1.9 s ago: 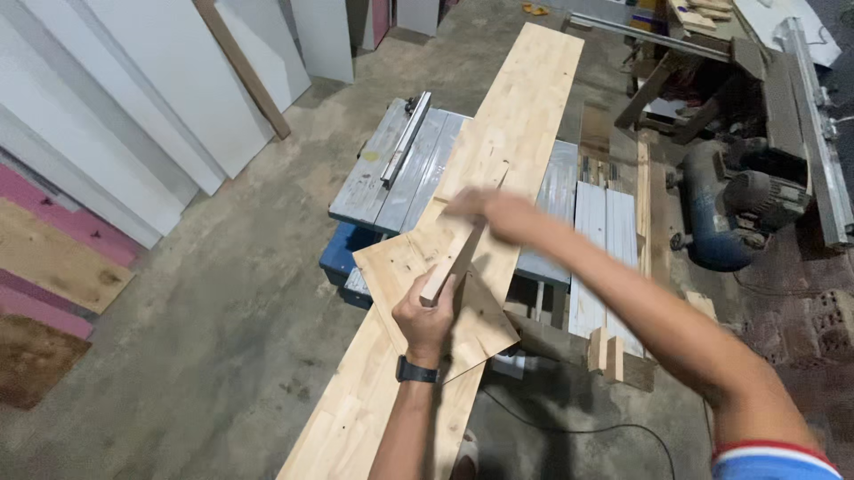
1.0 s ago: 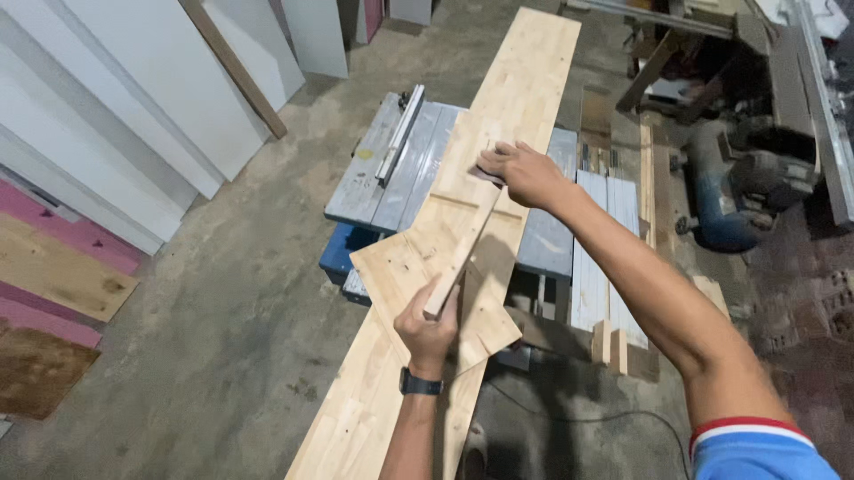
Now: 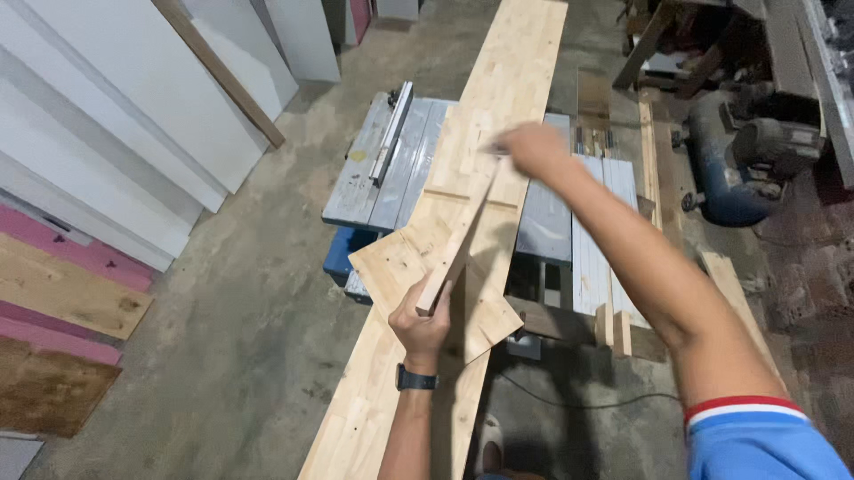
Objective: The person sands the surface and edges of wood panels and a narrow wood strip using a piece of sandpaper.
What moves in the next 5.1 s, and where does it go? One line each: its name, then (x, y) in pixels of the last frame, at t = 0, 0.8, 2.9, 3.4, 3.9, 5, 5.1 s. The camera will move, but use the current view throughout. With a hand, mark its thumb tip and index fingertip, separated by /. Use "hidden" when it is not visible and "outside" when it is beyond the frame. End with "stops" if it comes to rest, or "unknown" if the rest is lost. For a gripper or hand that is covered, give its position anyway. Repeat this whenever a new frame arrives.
purple-brown sandpaper: (495, 148) (482, 403) (467, 312) (470, 307) (465, 312) (449, 274) (445, 269)
light wood panel with block pattern: (460, 243) (359, 305) outside outside hidden outside outside
left hand: (447, 283)/(436, 278) (247, 388)/(262, 365) unknown
right hand: (514, 157)/(498, 155) (499, 398)/(484, 390) (469, 324)/(462, 307) (457, 315)/(454, 300) (456, 324)/(449, 306) (441, 289)/(435, 276) (436, 292)/(430, 276)

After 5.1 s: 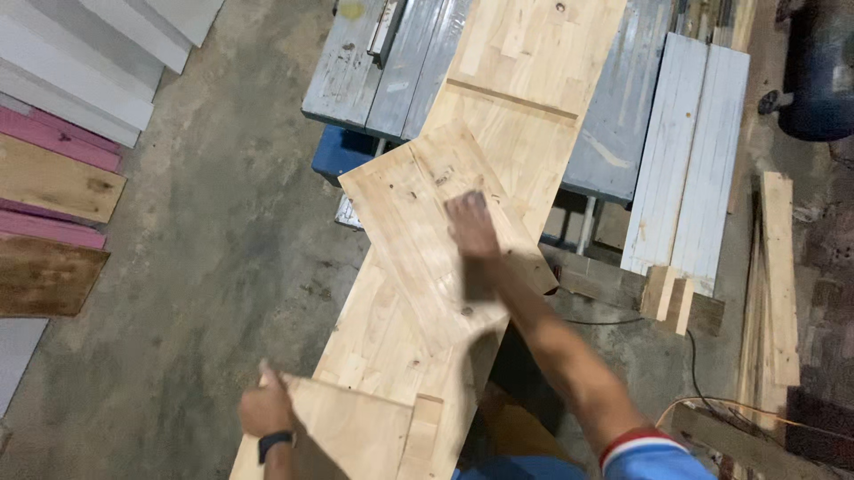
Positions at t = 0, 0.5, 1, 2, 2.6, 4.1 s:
purple-brown sandpaper: (468, 205) (415, 204) (363, 185) (382, 215) (404, 237) (379, 209)
light wood panel with block pattern: (327, 443) (314, 422) stops
left hand: (263, 366)/(271, 403) (423, 305)/(386, 279) (429, 298)/(387, 277) (414, 302)/(384, 278) (422, 298)/(380, 272) (385, 227)/(373, 202)
right hand: (454, 236)/(448, 212) (399, 234)/(394, 207) (350, 217)/(342, 193) (377, 233)/(360, 213) (404, 283)/(395, 243) (495, 261)/(506, 234)

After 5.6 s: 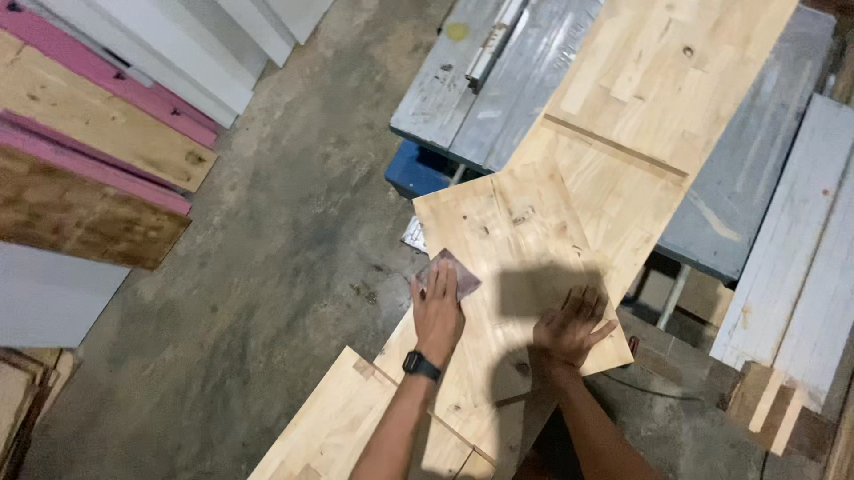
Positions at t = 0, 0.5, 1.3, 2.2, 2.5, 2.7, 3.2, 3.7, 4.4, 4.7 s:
purple-brown sandpaper: (450, 276) (462, 260) (485, 204) (505, 236) (518, 207) (517, 235) (523, 234) (530, 260) (496, 271) (525, 397)
left hand: (455, 292)/(451, 264) (464, 279)/(466, 248) (488, 226)/(490, 197) (506, 261)/(512, 227) (515, 228)/(520, 200) (517, 253)/(524, 223) (519, 249)/(528, 221) (527, 276)/(537, 246) (496, 281)/(492, 249) (504, 384)/(522, 398)
right hand: (559, 308)/(575, 292) (566, 305)/(580, 287) (556, 310)/(576, 293) (551, 308)/(574, 287) (557, 298)/(585, 285) (550, 303)/(573, 287) (549, 307)/(571, 287) (546, 311)/(569, 288) (608, 342)/(609, 320) (549, 412)/(542, 388)

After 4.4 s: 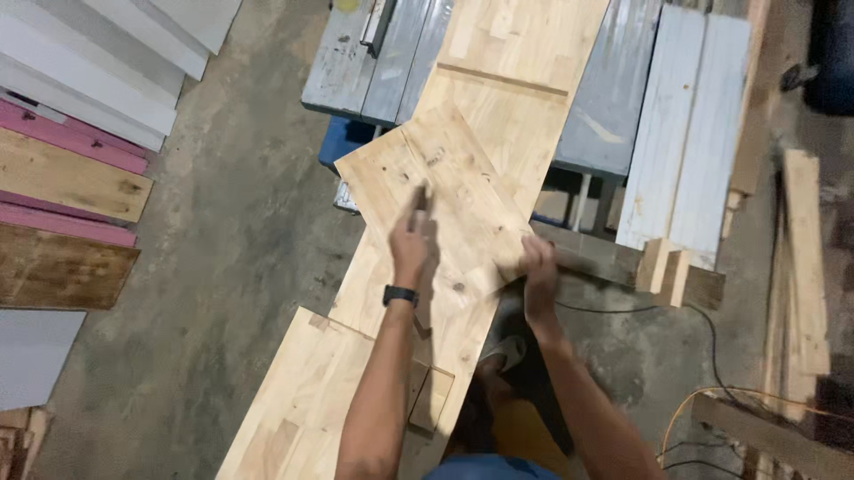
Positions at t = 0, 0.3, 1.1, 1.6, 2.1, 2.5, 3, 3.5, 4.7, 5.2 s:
purple-brown sandpaper: (420, 204) (465, 308) (501, 253) (482, 200) (477, 192) (478, 242) (531, 253) (522, 275) (547, 260) (456, 225)
knotty light wood panel: (436, 207) (436, 207) (436, 207) (436, 207) (436, 207) (436, 207) (448, 213) (445, 219) (471, 195) (466, 188)
left hand: (421, 213)/(413, 185) (441, 297)/(460, 307) (434, 302)/(395, 278) (425, 290)/(389, 272) (433, 288)/(385, 261) (402, 296)/(384, 273) (364, 412)/(361, 396) (412, 306)/(406, 314) (439, 285)/(420, 272) (446, 275)/(434, 255)
right hand: (529, 248)/(529, 232) (488, 316)/(482, 302) (502, 260)/(494, 237) (469, 220)/(468, 197) (470, 215)/(462, 188) (457, 269)/(461, 240) (529, 231)/(527, 229) (519, 254)/(529, 252) (552, 264)/(600, 199) (454, 240)/(420, 230)

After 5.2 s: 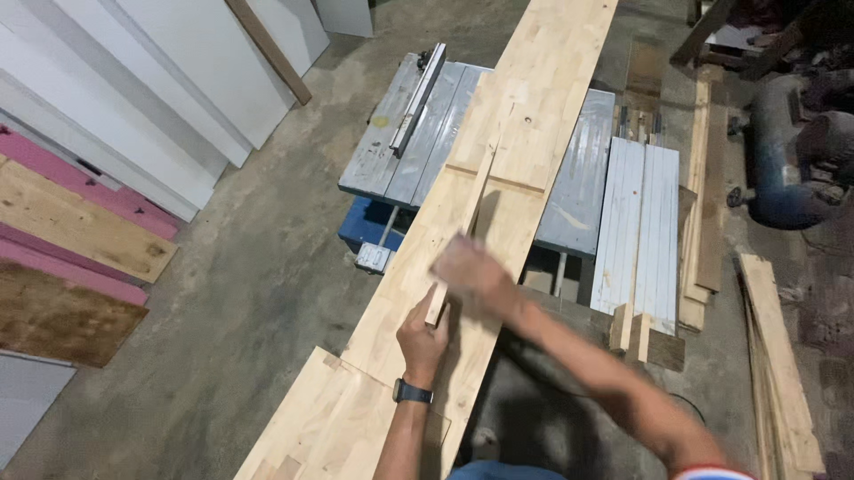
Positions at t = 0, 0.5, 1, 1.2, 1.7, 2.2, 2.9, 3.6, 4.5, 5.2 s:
purple-brown sandpaper: (455, 261) (461, 287) (529, 399) (571, 364) (602, 333) (688, 332) (705, 308) (746, 337) (820, 259) (641, 306)
knotty light wood panel: (462, 240) (466, 233) (471, 235) (553, 242) (650, 234) (639, 258) (625, 246) (691, 277) (715, 233) (656, 212)
left hand: (445, 308)/(435, 291) (449, 301)/(438, 289) (411, 233)/(406, 258) (500, 246)/(477, 252) (659, 259)/(642, 287) (540, 284)/(527, 285) (571, 320)/(572, 319) (623, 314)/(591, 301) (606, 235)/(596, 231) (646, 224)/(630, 215)
right hand: (452, 274)/(428, 263) (467, 310)/(448, 289) (539, 390)/(525, 380) (588, 358)/(577, 341) (617, 330)/(599, 319) (702, 327)/(695, 313) (715, 302)/(709, 301) (757, 330)/(748, 322) (819, 242)/(807, 251) (652, 295)/(643, 293)

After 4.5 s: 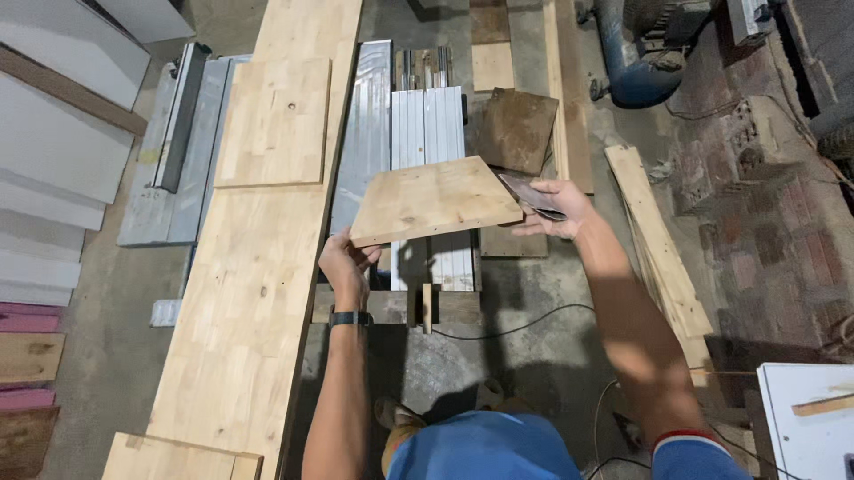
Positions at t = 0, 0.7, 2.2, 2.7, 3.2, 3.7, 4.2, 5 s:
purple-brown sandpaper: (532, 197) (447, 274) (409, 369) (404, 373) (459, 325) (401, 313) (404, 249) (403, 243)
knotty light wood panel: (435, 201) (395, 190) (407, 212) (410, 213) (411, 225) (406, 213) (402, 191) (404, 183)
left hand: (347, 234)/(350, 228) (352, 221)/(341, 214) (405, 263)/(390, 240) (405, 290)/(390, 261) (409, 317)/(394, 289) (417, 308)/(402, 294) (426, 298)/(402, 275) (412, 293)/(409, 294)
right hand: (527, 179)/(520, 193) (447, 262)/(453, 257) (403, 342)/(405, 309) (407, 353)/(399, 328) (452, 313)/(471, 307) (400, 342)/(376, 321) (401, 269)/(388, 249) (390, 262)/(422, 228)

